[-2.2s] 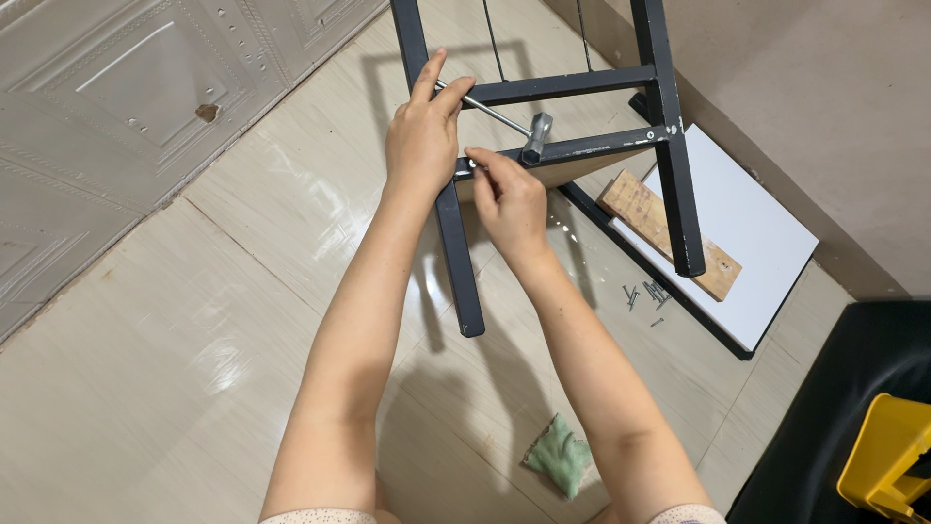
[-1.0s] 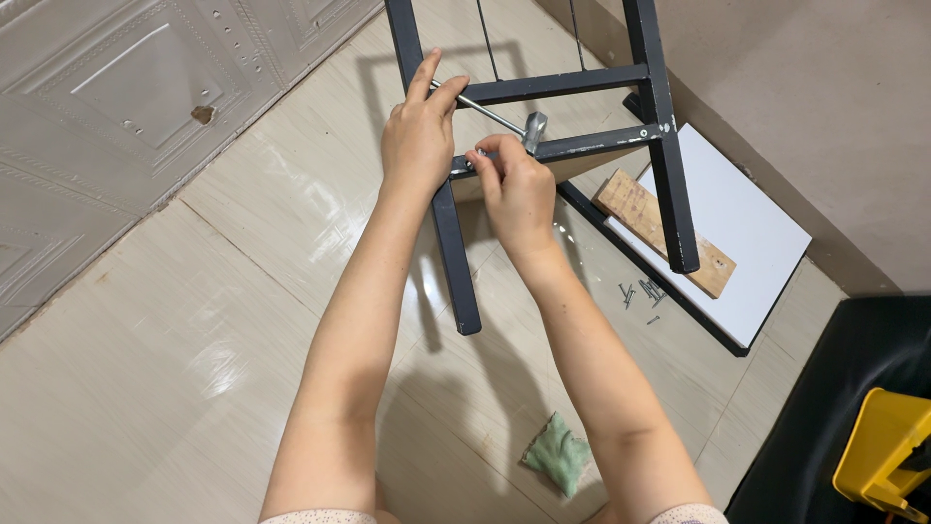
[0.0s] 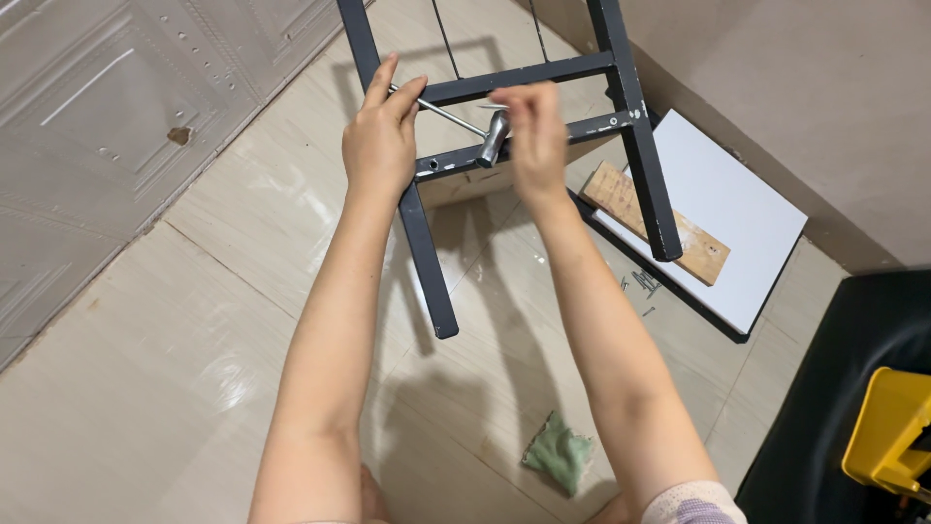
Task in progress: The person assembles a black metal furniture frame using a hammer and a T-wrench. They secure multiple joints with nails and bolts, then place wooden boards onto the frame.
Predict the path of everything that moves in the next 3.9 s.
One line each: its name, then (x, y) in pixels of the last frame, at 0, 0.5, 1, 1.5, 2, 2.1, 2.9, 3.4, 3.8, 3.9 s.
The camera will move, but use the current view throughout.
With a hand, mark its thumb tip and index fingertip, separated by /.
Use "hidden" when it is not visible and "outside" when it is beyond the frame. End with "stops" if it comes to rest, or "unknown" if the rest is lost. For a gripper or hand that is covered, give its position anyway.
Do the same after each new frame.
black metal furniture frame: (506, 80) (489, 86) (479, 85) (474, 88) (453, 95) (454, 94) (480, 94) (471, 97) (470, 120) (472, 136)
silver T-wrench: (465, 125) (451, 116) (474, 103) (491, 116) (493, 123) (495, 122) (502, 111) (686, 144) (694, 180) (693, 184)
long silver screw: (493, 106) (463, 103) (489, 104) (590, 259) (602, 287) (600, 283) hidden hidden hidden hidden
left hand: (414, 104)/(423, 84) (453, 148)/(447, 146) (477, 156)/(468, 140) (480, 159)/(470, 145) (481, 162)/(465, 151) (483, 160)/(464, 154) (494, 170)/(488, 145) (464, 173)/(451, 161) (448, 196)/(435, 184) (444, 207)/(434, 193)
right hand: (517, 100)/(512, 104) (476, 91)/(485, 99) (506, 92)/(508, 102) (605, 260)/(592, 264) (617, 287)/(599, 295) (623, 293)/(599, 297) (505, 165)/(505, 147) (705, 150)/(714, 141) (711, 172)/(727, 177) (708, 173)/(726, 175)

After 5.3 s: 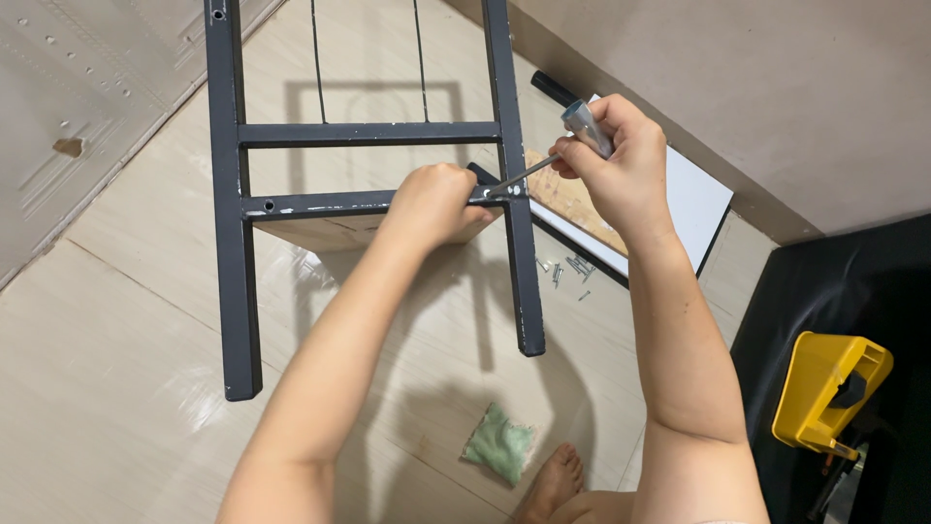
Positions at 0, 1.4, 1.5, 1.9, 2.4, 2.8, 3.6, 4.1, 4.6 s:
silver T-wrench: (557, 154) (501, 153) (486, 161) (504, 174) (518, 170) (492, 172) (502, 160) (523, 129) (491, 133)
left hand: (489, 219)/(462, 201) (476, 211)/(455, 189) (478, 210)/(455, 189) (475, 214)/(453, 190) (477, 215)/(457, 192) (480, 213)/(461, 189) stops
right hand: (564, 137)/(574, 133) (522, 144)/(513, 134) (512, 155)/(497, 143) (516, 164)/(509, 153) (486, 169)/(511, 164) (501, 165)/(474, 120) (514, 175)/(478, 118) (524, 179)/(505, 144) (499, 168)/(485, 143)

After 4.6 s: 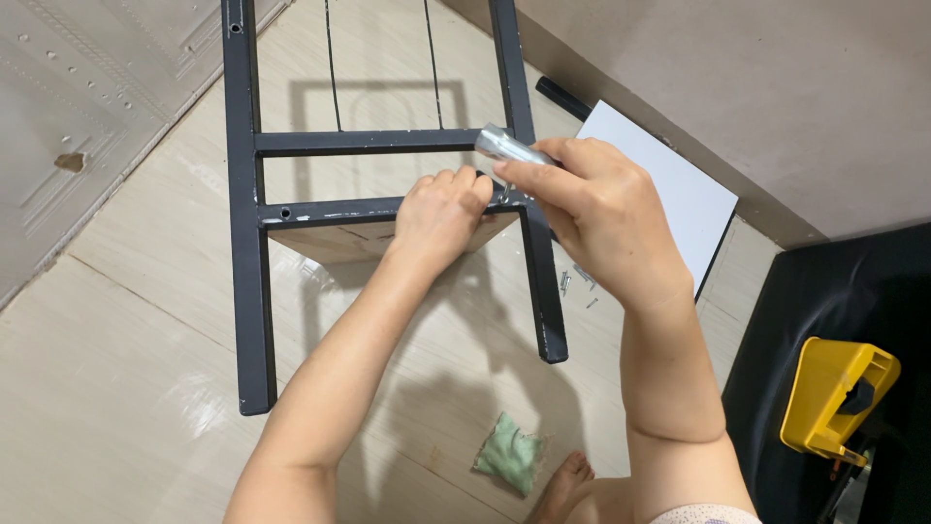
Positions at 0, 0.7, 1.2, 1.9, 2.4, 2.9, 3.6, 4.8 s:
silver T-wrench: (511, 153) (526, 171) (540, 167) (533, 162) (519, 159) (528, 156) (519, 174) (519, 165)
right hand: (518, 187)/(505, 162) (523, 186)/(509, 160) (515, 206)/(538, 159) (536, 179)/(510, 166) (543, 175)/(516, 143) (530, 182)/(513, 175) (558, 166)/(522, 147) (532, 184)/(506, 170)

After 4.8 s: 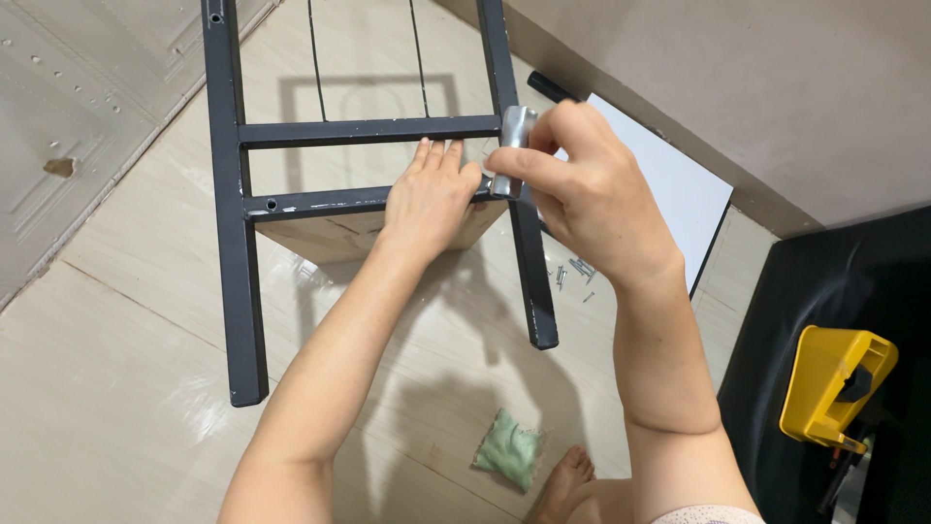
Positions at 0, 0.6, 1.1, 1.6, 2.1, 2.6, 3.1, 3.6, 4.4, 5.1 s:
silver T-wrench: (511, 151) (511, 152) (506, 143) (493, 157) (515, 146) (515, 139) (512, 139) (498, 147) (498, 147) (531, 140)
right hand: (524, 171)/(497, 157) (550, 157)/(509, 114) (511, 172)/(495, 149) (544, 166)/(500, 133) (481, 184)/(506, 159) (551, 150)/(504, 77) (518, 154)/(480, 154) (507, 176)/(481, 155) (511, 176)/(486, 155) (496, 187)/(516, 147)

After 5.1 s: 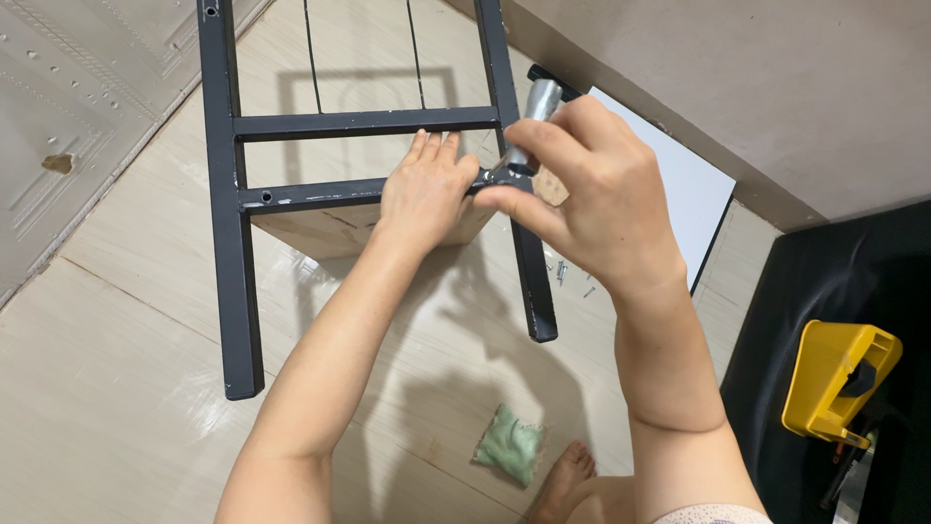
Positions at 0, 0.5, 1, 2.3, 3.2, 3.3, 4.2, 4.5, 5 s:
silver T-wrench: (529, 132) (498, 130) (504, 123) (602, 132) (497, 253) (495, 251) (506, 260) stops
right hand: (494, 182)/(514, 140) (509, 137)/(477, 106) (505, 136)/(492, 139) (605, 101)/(611, 114) (508, 270)/(505, 276) (509, 270)/(507, 278) (475, 179)/(505, 179) (485, 184)/(492, 179) (501, 188)/(517, 135)

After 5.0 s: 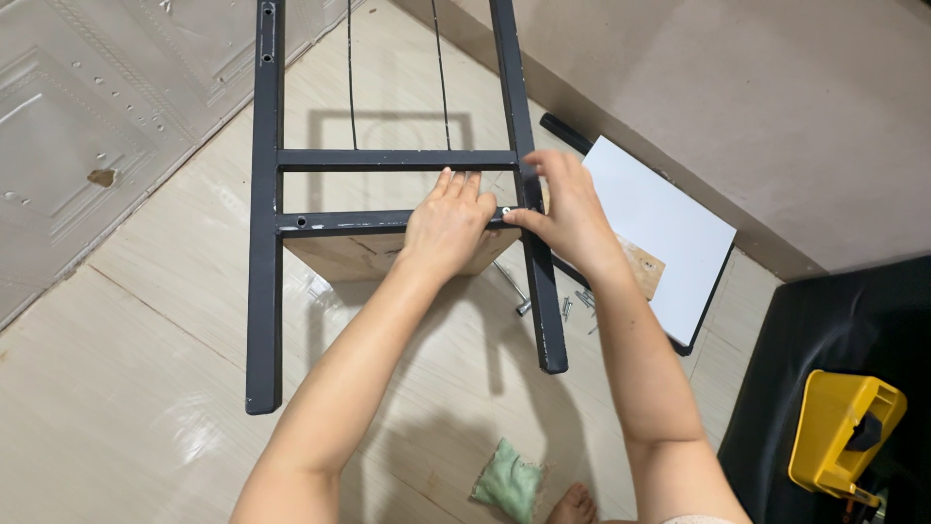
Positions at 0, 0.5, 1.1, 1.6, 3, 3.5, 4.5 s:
black metal furniture frame: (399, 160) (396, 161) (397, 155) (395, 149) (383, 147) (386, 147) (376, 137)
long silver screw: (506, 213) (502, 206) (502, 206) (501, 202) (542, 304) hidden hidden
large wooden panel: (387, 255) (387, 255) (387, 255) (387, 255) (387, 255) (387, 255) (439, 260)
left hand: (488, 230)/(479, 204) (493, 243)/(480, 192) (430, 168)/(416, 152) (431, 164)/(418, 147) (422, 158)/(406, 146) (422, 159)/(409, 145) (419, 151)/(407, 130)
right hand: (514, 216)/(531, 170) (506, 181)/(508, 183) (509, 177)/(513, 165) (488, 199)/(515, 195) (548, 303)/(550, 302) (510, 257)/(518, 207) (479, 245)/(493, 220)

